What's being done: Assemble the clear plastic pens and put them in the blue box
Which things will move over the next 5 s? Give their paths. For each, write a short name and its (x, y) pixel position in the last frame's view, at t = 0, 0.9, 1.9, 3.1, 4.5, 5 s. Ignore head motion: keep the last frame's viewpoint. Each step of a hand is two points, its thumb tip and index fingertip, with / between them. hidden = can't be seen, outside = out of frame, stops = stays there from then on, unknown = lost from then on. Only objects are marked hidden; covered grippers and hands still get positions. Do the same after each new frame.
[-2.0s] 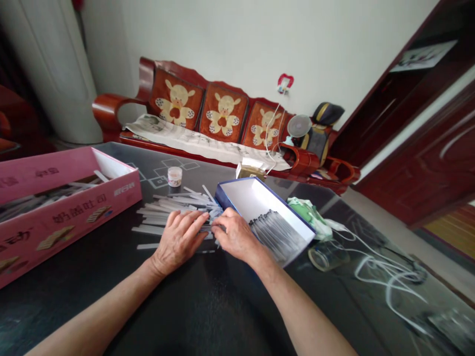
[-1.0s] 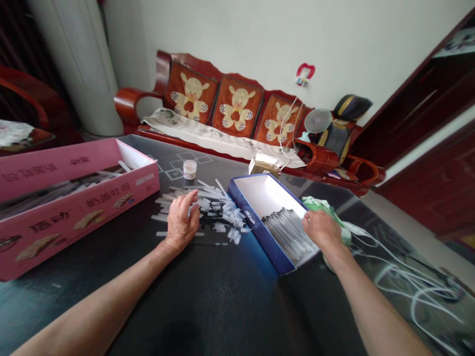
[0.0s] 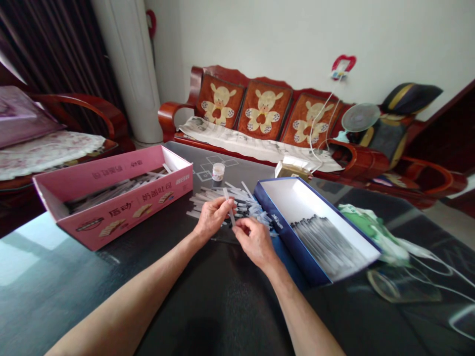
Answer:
clear plastic pen: (230, 210) (235, 206) (245, 220) (229, 206) (237, 212) (241, 213)
left hand: (234, 200)/(236, 204) (237, 213)/(241, 207) (245, 223)/(248, 217) (228, 208)/(233, 198) (237, 215)/(241, 211) (239, 216)/(242, 214)
right hand: (238, 226)/(236, 225) (270, 208)/(266, 204) (259, 215)/(253, 215) (239, 223)/(240, 224) (244, 211)/(240, 208) (249, 210)/(244, 219)

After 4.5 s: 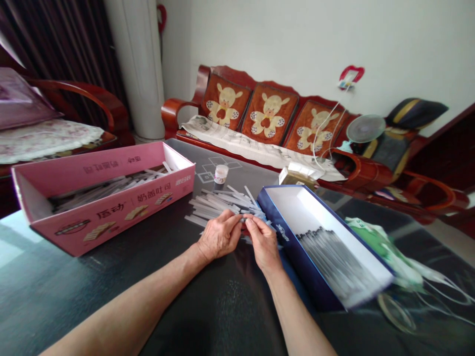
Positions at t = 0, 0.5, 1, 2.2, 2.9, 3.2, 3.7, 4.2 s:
clear plastic pen: (240, 221) (244, 222) (243, 221) (245, 223) (245, 219) (241, 212) (225, 213) (221, 207)
left hand: (240, 225)/(245, 220) (242, 226)/(245, 223) (242, 226)/(244, 223) (245, 229)/(246, 225) (244, 227)/(248, 224) (240, 223)/(246, 212) (228, 201)/(226, 199) (223, 199)/(214, 193)
right hand: (248, 220)/(243, 216) (254, 220)/(248, 228) (253, 222)/(248, 224) (253, 222)/(249, 233) (253, 215)/(248, 236) (262, 223)/(260, 229) (253, 240)/(250, 242) (248, 230)/(244, 226)

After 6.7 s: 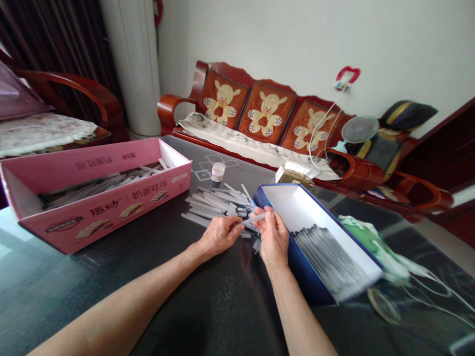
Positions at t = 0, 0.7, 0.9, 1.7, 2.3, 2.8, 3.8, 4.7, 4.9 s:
clear plastic pen: (253, 220) (292, 222) (332, 228) hidden hidden hidden hidden hidden hidden
clear plastic pen: hidden hidden hidden (203, 198) (208, 203) (209, 207) (214, 195) (239, 210) (241, 211)
thin pen refill: hidden hidden hidden hidden hidden (234, 225) (250, 200) (253, 213) (251, 214)
left hand: (243, 226)/(243, 228) (236, 222)/(239, 203) (234, 217)/(238, 203) (205, 197)/(206, 187) (216, 199)/(216, 197) (214, 193)/(215, 191) (218, 194)/(218, 188) (238, 217)/(239, 213) (238, 220)/(241, 213)
right hand: (268, 211)/(264, 209) (297, 227)/(290, 226) (345, 242)/(338, 239) (246, 223)/(241, 224) (238, 227)/(237, 230) (240, 229)/(232, 223) (260, 218)/(258, 215) (275, 211)/(267, 211) (273, 211)/(265, 210)

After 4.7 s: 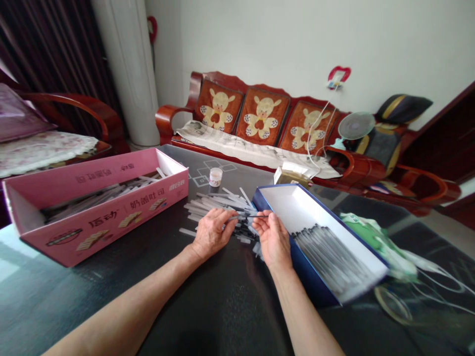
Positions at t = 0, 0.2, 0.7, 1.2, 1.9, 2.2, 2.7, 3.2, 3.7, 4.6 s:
clear plastic pen: (236, 214) (238, 214) (234, 216) (230, 214) (224, 214) (230, 216) (233, 218) stops
left hand: (235, 220)/(236, 216) (236, 223)/(239, 216) (235, 221)/(234, 221) (227, 219)/(236, 205) (224, 214)/(229, 207) (230, 218)/(233, 210) (233, 223)/(237, 217) stops
right hand: (272, 212)/(264, 213) (269, 212)/(262, 212) (260, 215)/(260, 214) (240, 223)/(235, 220) (228, 235)/(223, 232) (238, 226)/(235, 223) (241, 225)/(241, 223) (247, 221)/(243, 214) (244, 221)/(243, 217) (242, 223)/(240, 218)

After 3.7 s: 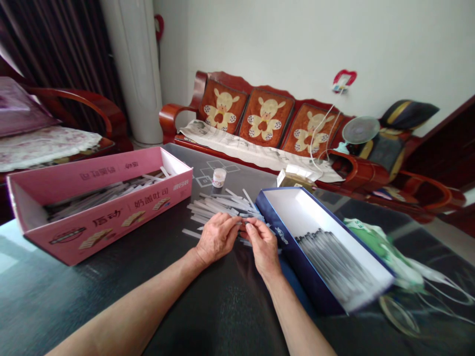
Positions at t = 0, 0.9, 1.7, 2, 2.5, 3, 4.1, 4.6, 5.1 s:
clear plastic pen: (240, 222) (241, 222) (245, 226) (244, 225) (244, 225) (244, 227) (244, 225) (233, 216) (222, 199)
left hand: (238, 227)/(242, 221) (238, 226)/(244, 219) (243, 232)/(248, 229) (241, 230)/(245, 227) (242, 231)/(246, 228) (242, 232)/(246, 229) (241, 231)/(245, 228) (236, 218)/(236, 215) (223, 207)/(227, 197)
right hand: (249, 224)/(247, 220) (246, 226)/(244, 221) (251, 226)/(248, 237) (252, 228)/(247, 228) (251, 227)/(248, 233) (252, 226)/(249, 238) (251, 225)/(249, 238) (260, 217)/(250, 227) (272, 218)/(264, 219)

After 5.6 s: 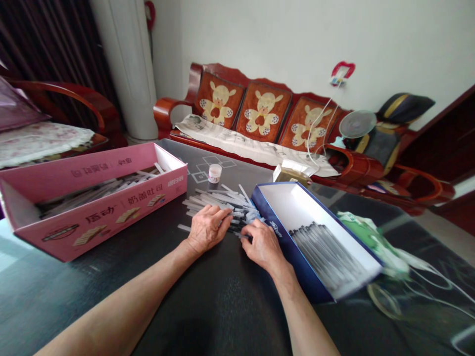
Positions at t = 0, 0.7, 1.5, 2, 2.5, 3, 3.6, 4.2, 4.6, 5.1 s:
clear plastic pen: (229, 214) (232, 217) (238, 220) (237, 223) (242, 223) (303, 215) hidden hidden hidden hidden
clear plastic pen barrel: hidden hidden hidden hidden hidden hidden (205, 202) (197, 200) (216, 212) (202, 196)
left hand: (230, 218)/(230, 212) (233, 221)/(233, 216) (234, 224)/(234, 224) (232, 224)/(232, 226) (235, 223)/(238, 215) (230, 221)/(236, 204) (208, 200)/(210, 189) (201, 195)/(201, 196) (219, 202)/(222, 199) (204, 198)/(205, 191)
right hand: (245, 236)/(242, 237) (249, 220)/(247, 217) (248, 219)/(245, 216) (246, 219)/(243, 218) (242, 224)/(243, 223) (324, 229)/(317, 228) (325, 234)/(319, 233) (223, 232)/(222, 232) (231, 228)/(226, 228) (230, 232)/(227, 233)

